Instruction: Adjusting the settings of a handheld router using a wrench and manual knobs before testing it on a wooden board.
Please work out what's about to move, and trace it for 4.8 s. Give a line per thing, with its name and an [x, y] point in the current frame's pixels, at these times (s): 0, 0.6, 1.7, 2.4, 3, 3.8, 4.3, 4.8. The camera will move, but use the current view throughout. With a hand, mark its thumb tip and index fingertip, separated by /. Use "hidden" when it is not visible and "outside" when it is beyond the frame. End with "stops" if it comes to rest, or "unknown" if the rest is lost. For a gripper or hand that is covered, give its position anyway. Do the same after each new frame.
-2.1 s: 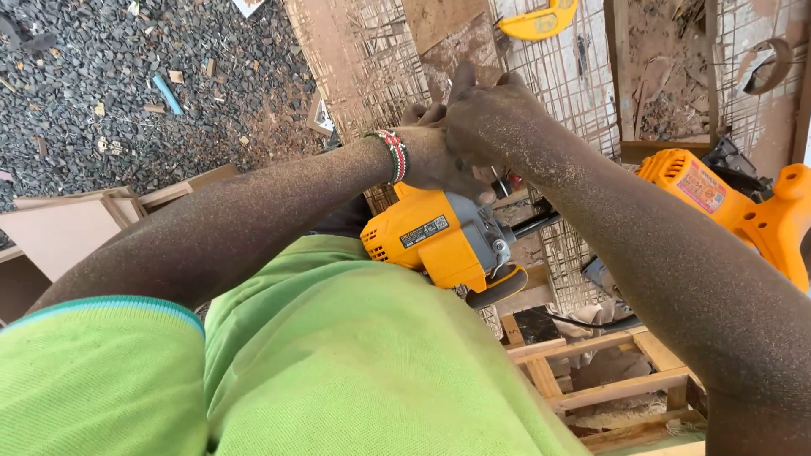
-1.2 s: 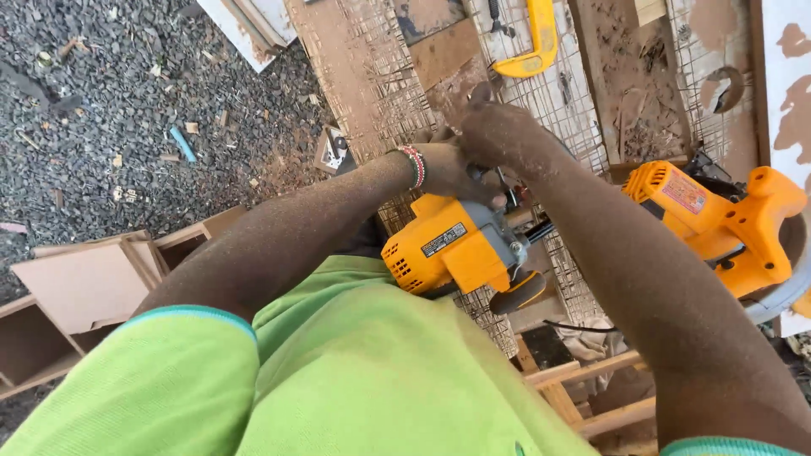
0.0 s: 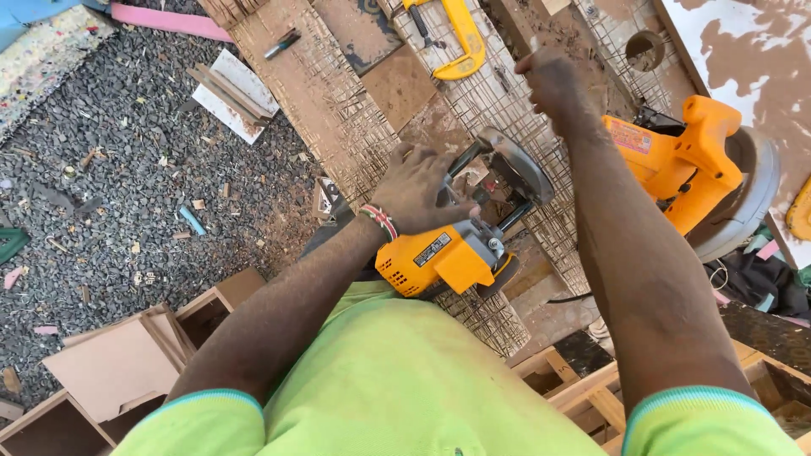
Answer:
yellow plunge router: [459, 238] [455, 235] [447, 229] [451, 230] [449, 231] [449, 232] [448, 227] [447, 225]
silver wrench: [535, 48] [489, 92] [509, 131] stops
left hand: [480, 208]/[454, 172] [472, 203]/[447, 163] [429, 156]/[420, 158] [464, 195]/[403, 158] [470, 204]/[425, 183] [481, 206]/[426, 167] [473, 178]/[437, 163] [463, 193]/[423, 163]
right hand: [532, 69]/[518, 77] [500, 98]/[498, 74] [516, 248]/[524, 240] [511, 218]/[497, 233] [505, 224]/[496, 235] [509, 226]/[503, 237] [513, 229]/[499, 235] [515, 229]/[502, 235]

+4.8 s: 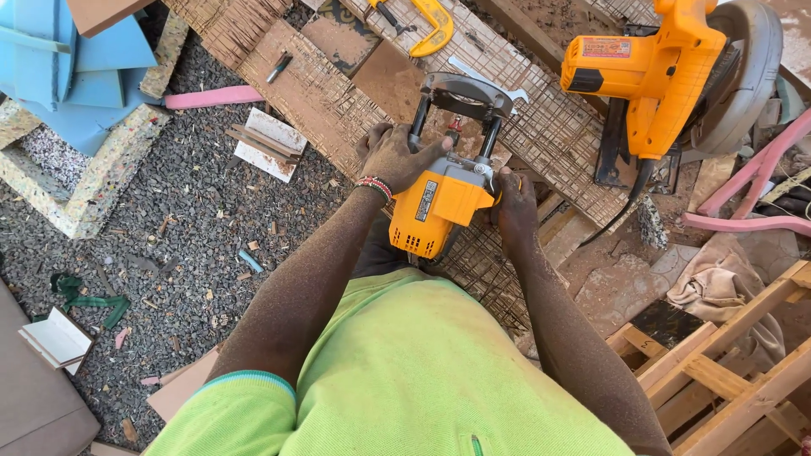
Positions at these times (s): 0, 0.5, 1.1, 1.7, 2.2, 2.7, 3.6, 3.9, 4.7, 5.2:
left hand: [448, 144]/[411, 133] [447, 145]/[412, 133] [399, 125]/[393, 126] [393, 139]/[389, 145] [398, 137]/[391, 146] [393, 137]/[389, 142] [391, 141]/[385, 146] [389, 141]/[385, 147] [389, 139]/[387, 140] [385, 138]/[387, 138]
right hand: [508, 166]/[500, 179] [509, 166]/[500, 181] [480, 214]/[502, 169] [481, 196]/[498, 193] [492, 200]/[497, 198] [485, 208]/[495, 201] [487, 197]/[494, 196] [488, 198]/[495, 196] [521, 153]/[517, 147] [504, 134]/[502, 129]

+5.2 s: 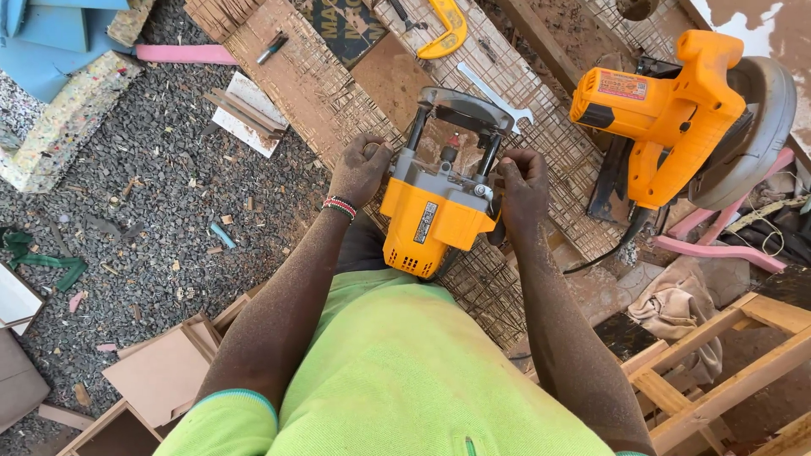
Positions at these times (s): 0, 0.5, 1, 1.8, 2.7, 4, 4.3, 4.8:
yellow plunge router: [440, 198] [441, 198] [444, 196] [446, 178] [443, 180] [442, 186] stops
left hand: [385, 147]/[386, 146] [385, 156]/[409, 105] [423, 124]/[434, 85] [427, 126]/[433, 88] [400, 100]/[420, 114] [405, 118]/[420, 112] [404, 127]/[422, 120] [404, 123]/[421, 112]
right hand: [509, 160]/[507, 153] [502, 160]/[528, 119] [513, 147]/[510, 113] [520, 136]/[507, 109] [537, 145]/[496, 146] [506, 167]/[493, 155] [480, 210]/[492, 154] [497, 196]/[497, 147]

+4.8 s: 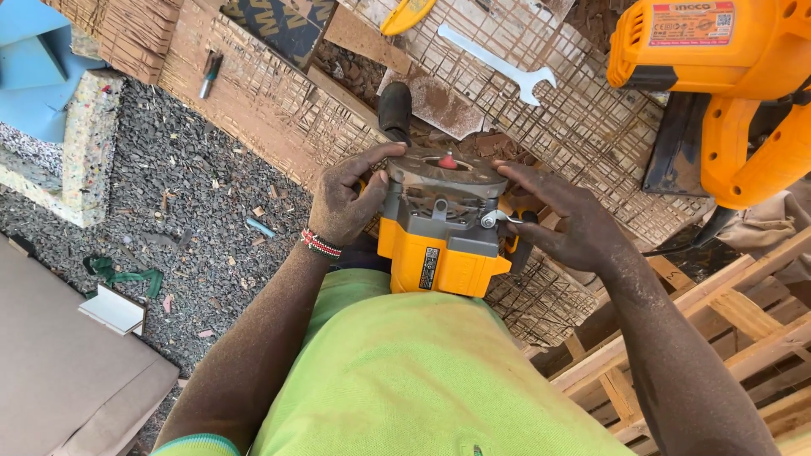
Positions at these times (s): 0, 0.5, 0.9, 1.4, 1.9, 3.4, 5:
yellow plunge router: [444, 231] [444, 231] [444, 235] [448, 219] [464, 201] [199, 403] [244, 403]
left hand: [379, 161]/[397, 141] [389, 164]/[401, 136] [388, 177]/[399, 151] [387, 175]/[376, 138] [396, 171]/[392, 127] [227, 414]/[244, 387] [412, 375]/[415, 368]
right hand: [514, 220]/[504, 159] [512, 206]/[492, 166] [522, 205]/[497, 174] [524, 203]/[520, 191] [515, 194]/[500, 202] [142, 421]/[148, 413] [260, 393]/[252, 390]

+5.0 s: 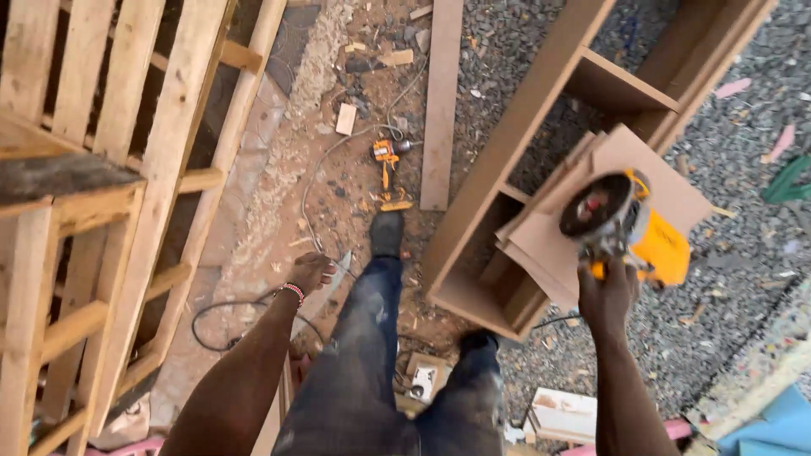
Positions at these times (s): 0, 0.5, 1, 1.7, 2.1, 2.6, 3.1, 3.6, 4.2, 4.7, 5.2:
yellow plunge router: [623, 231] [603, 253] [598, 246] [611, 241] [608, 243] [620, 236] [622, 231] [621, 230] [645, 265] [639, 392] [616, 312]
orange cordless drill: [390, 171] [390, 174] [397, 179] [422, 183] [438, 168] [434, 152] stops
stack of MDF boards: [596, 203] [596, 203] [596, 203] [596, 203] [596, 203] [596, 203] [596, 203] [596, 203] [596, 203] [589, 226] [576, 215]
left hand: [335, 253]/[336, 255] [385, 167]/[378, 149] [393, 176]/[383, 148] [425, 190]/[410, 173] [446, 151]/[436, 142] [401, 228]/[400, 229] [392, 258]/[398, 260] [513, 315]/[512, 319] [428, 326]/[432, 330] [547, 275]/[537, 264] [603, 282]/[593, 209]
right hand: [581, 265]/[598, 264] [566, 294]/[575, 288] [563, 277]/[574, 275] [560, 280]/[568, 293] [555, 277]/[561, 291] [557, 271]/[566, 280] [555, 272]/[565, 260] [553, 273]/[562, 260] [634, 303]/[621, 304] [645, 411]/[624, 413] [601, 324]/[596, 323]

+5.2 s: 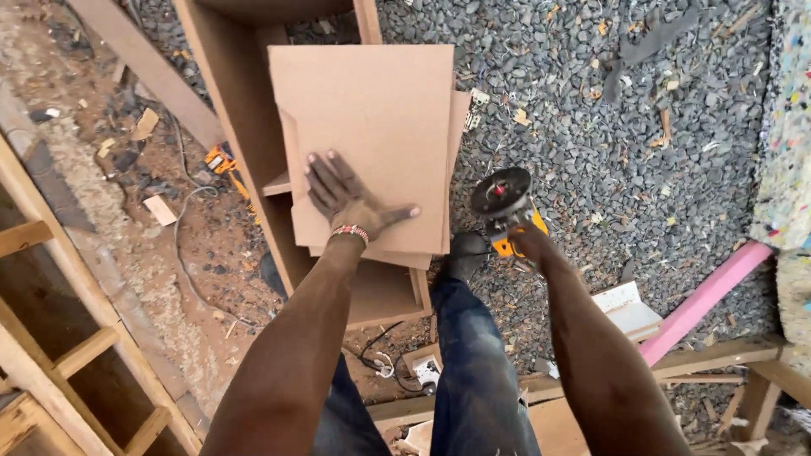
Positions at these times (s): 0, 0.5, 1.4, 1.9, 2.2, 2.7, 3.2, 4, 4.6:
stack of MDF boards: [367, 149] [373, 142] [375, 212] [285, 342] [210, 364] [86, 372] outside outside outside
left hand: [419, 211]/[333, 147] [422, 205]/[334, 141] [310, 240]/[308, 241] [246, 361]/[270, 357] [164, 425]/[222, 409] [162, 416]/[134, 395] outside [65, 363]/[71, 356] [243, 317]/[258, 310]
right hand: [497, 235]/[504, 232] [444, 184]/[441, 187] [364, 261]/[401, 240] [258, 402]/[285, 373] unknown

